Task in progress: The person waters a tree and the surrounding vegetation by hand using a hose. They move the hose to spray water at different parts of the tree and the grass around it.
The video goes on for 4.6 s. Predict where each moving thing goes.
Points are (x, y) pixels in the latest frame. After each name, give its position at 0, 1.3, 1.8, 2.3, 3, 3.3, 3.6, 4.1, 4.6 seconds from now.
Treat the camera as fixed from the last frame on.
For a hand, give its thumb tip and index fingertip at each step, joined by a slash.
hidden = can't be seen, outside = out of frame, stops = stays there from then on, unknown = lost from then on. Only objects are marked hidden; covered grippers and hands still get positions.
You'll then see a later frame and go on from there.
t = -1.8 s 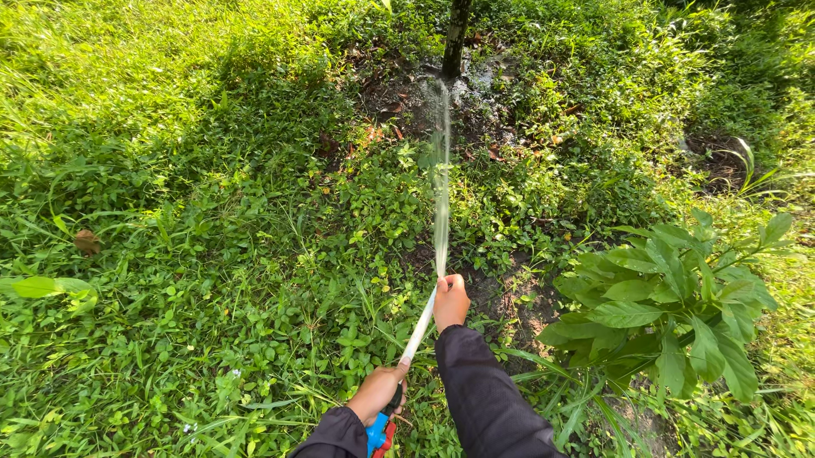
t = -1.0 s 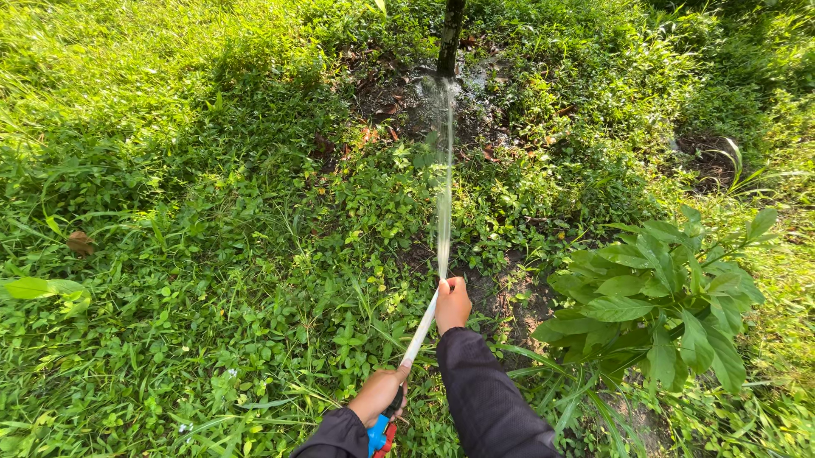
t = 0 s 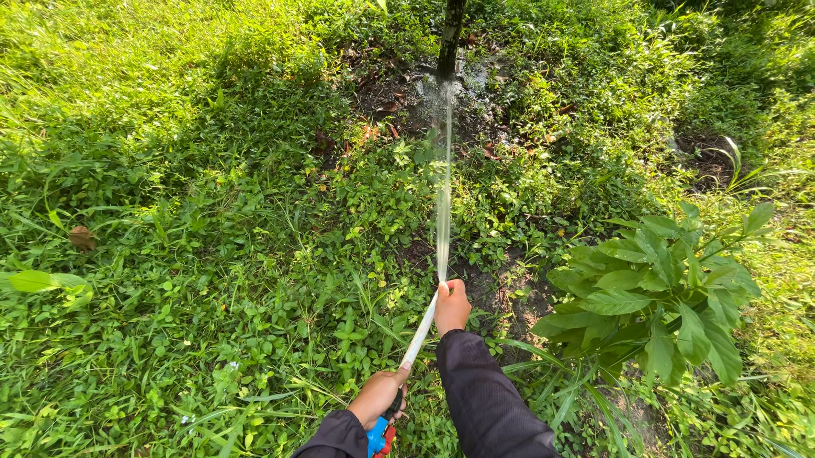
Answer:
white hose with blue and red valve: (411, 351) (408, 345) (417, 346) (419, 352) (395, 364) (386, 352) (400, 335) (417, 326) (429, 332)
left hand: (407, 364)/(403, 394) (405, 357)/(400, 387) (413, 358)/(407, 388) (414, 365)/(408, 395) (389, 377)/(387, 405) (381, 366)/(379, 395) (394, 350)/(393, 378) (411, 339)/(407, 367) (423, 345)/(415, 375)
right hand: (442, 284)/(445, 289) (440, 276)/(443, 281) (451, 280)/(454, 283) (452, 287)/(456, 291) (424, 294)/(427, 298) (412, 281)/(415, 285) (429, 266)/(434, 269) (449, 260)/(452, 264) (463, 269)/(467, 274)

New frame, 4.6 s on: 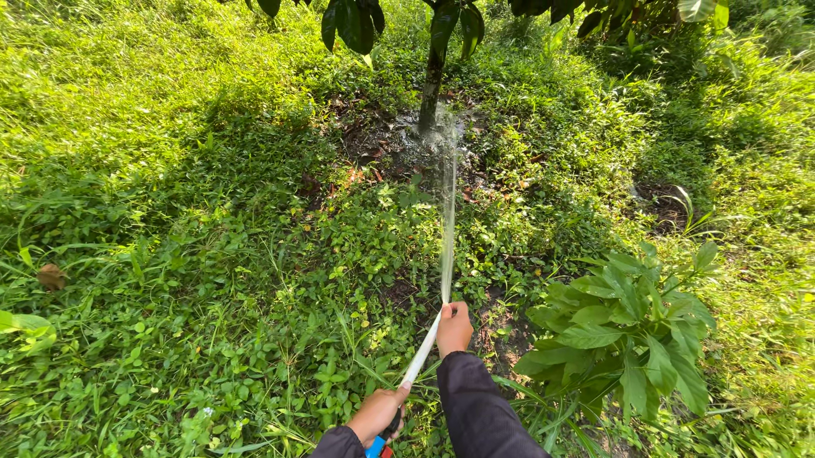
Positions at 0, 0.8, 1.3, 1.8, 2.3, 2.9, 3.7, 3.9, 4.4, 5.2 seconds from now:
white hose with blue and red valve: (414, 369) (422, 384) (424, 383) (414, 380) (412, 379) (396, 383) (398, 384) (399, 384) (403, 379) (396, 382)
left hand: (408, 382)/(400, 413) (416, 396)/(407, 429) (416, 397)/(407, 429) (409, 393)/(400, 424) (407, 392)/(400, 423) (392, 394)/(386, 426) (395, 395)/(388, 426) (396, 393)/(389, 426) (399, 388)/(392, 420) (392, 395)/(386, 425)
right hand: (446, 305)/(450, 310) (459, 321)/(460, 325) (461, 322)/(462, 326) (450, 316)/(453, 318) (448, 314)/(449, 318) (430, 314)/(432, 319) (431, 317)/(433, 321) (433, 315)/(435, 321) (437, 311)/(439, 315) (428, 315)/(429, 321)

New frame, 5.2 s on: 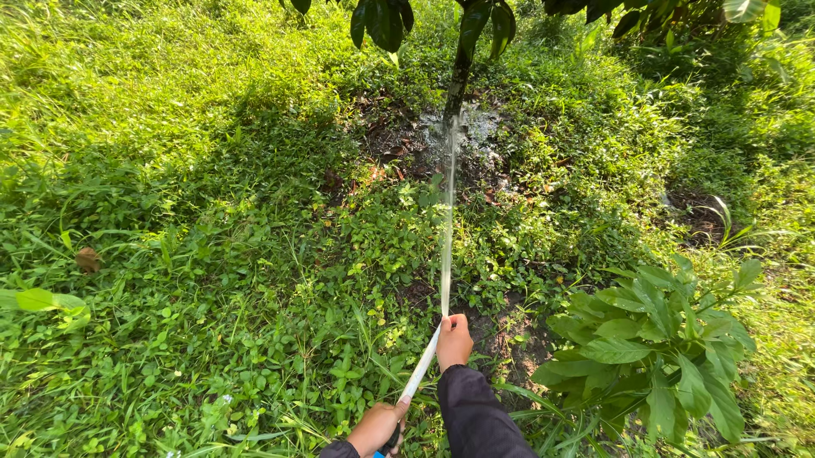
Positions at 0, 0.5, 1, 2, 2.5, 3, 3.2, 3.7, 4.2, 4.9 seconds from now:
white hose with blue and red valve: (411, 385) (410, 387) (408, 379) (366, 350) (348, 303) (308, 247) (277, 201) (227, 118) (170, 55) (100, 24)
left hand: (407, 398)/(400, 428) (407, 398)/(400, 427) (404, 390)/(397, 421) (360, 363)/(354, 391) (341, 316)/(335, 341) (303, 255)/(300, 276) (273, 209)/(275, 226) (223, 120)/(229, 137) (165, 55)/(171, 71) (101, 28)/(113, 37)
right hand: (447, 319)/(448, 325) (446, 318)/(447, 322) (442, 310)/(444, 314) (399, 286)/(402, 291) (384, 246)/(388, 248) (335, 191)/(340, 193) (297, 149)/(300, 151) (233, 77)/(238, 81) (175, 19)/(180, 21) outside

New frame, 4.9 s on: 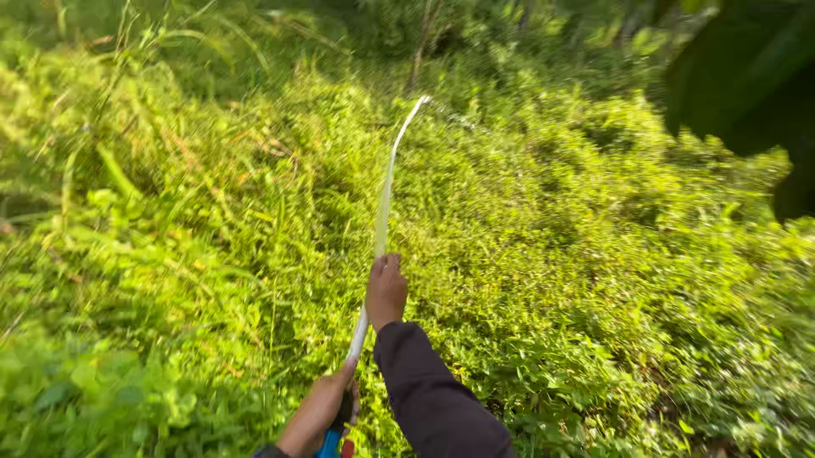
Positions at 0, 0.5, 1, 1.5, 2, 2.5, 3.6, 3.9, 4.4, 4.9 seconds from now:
white hose with blue and red valve: (355, 349) (420, 252) (409, 171) (424, 137) (444, 114) (440, 103) (452, 86) (449, 85) (438, 86) (432, 94)
left hand: (349, 365)/(352, 398) (421, 258)/(421, 281) (409, 174)/(410, 190) (425, 139)/(423, 154) (445, 115)/(444, 127) (439, 105)/(439, 113) (453, 86)/(452, 94) (450, 85)/(449, 93) (438, 86)/(437, 93) (432, 94)/(431, 102)
right hand: (379, 259)/(382, 260) (441, 186)/(444, 191) (423, 126)/(428, 128) (437, 97)/(440, 101) (454, 85)/(456, 88) (449, 77)/(450, 82) (457, 68)/(457, 72) (455, 68)/(456, 71) (446, 68)/(447, 72) (442, 72)/(443, 75)

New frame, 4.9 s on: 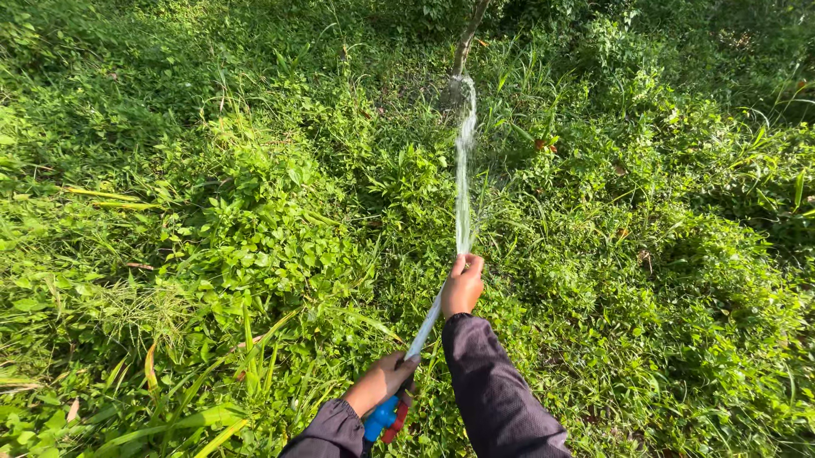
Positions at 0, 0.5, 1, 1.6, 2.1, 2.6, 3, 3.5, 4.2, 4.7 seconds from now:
white hose with blue and red valve: (419, 341) (435, 325) (453, 313) (454, 310) (450, 323) (444, 331) (441, 340) (447, 347) (449, 348) (455, 348)
left hand: (417, 358)/(413, 373) (442, 352)/(439, 348) (458, 340)/(458, 344) (452, 334)/(451, 343) (449, 344)/(450, 355) (443, 351)/(443, 361) (440, 359)/(441, 369) (444, 367)/(445, 376) (447, 367)/(448, 377) (451, 370)/(453, 379)
right hand: (462, 257)/(465, 260) (476, 222)/(479, 229) (489, 213)/(493, 217) (494, 218)/(496, 224) (490, 227)/(491, 235) (483, 240)/(485, 247) (477, 251)/(478, 258) (486, 260)/(486, 267) (491, 259)/(490, 266) (497, 260)/(498, 266)

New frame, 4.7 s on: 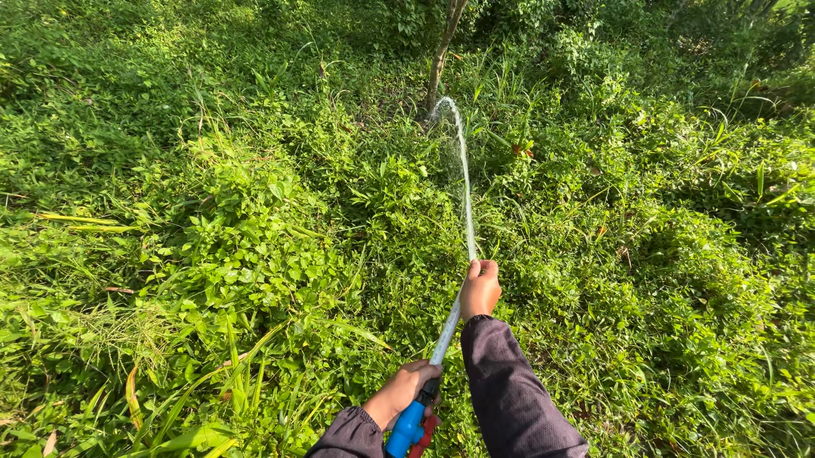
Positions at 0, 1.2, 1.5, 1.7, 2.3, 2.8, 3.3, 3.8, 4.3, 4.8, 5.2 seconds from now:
white hose with blue and red valve: (441, 349) (434, 344) (432, 351) (433, 353) (430, 351) (421, 352) (420, 352) (427, 356) (433, 361) stops
left hand: (437, 370)/(439, 379) (431, 359)/(430, 379) (426, 365)/(427, 385) (428, 364)/(428, 386) (426, 363)/(424, 387) (417, 364)/(417, 385) (416, 364)/(416, 385) (422, 367)/(423, 391) (429, 372)/(428, 395) stops
right hand: (478, 261)/(479, 267) (468, 259)/(471, 264) (468, 264)/(469, 271) (468, 266)/(471, 273) (464, 264)/(466, 270) (455, 263)/(458, 270) (453, 263)/(455, 269) (463, 269)/(465, 276) (470, 274)/(472, 280) stops

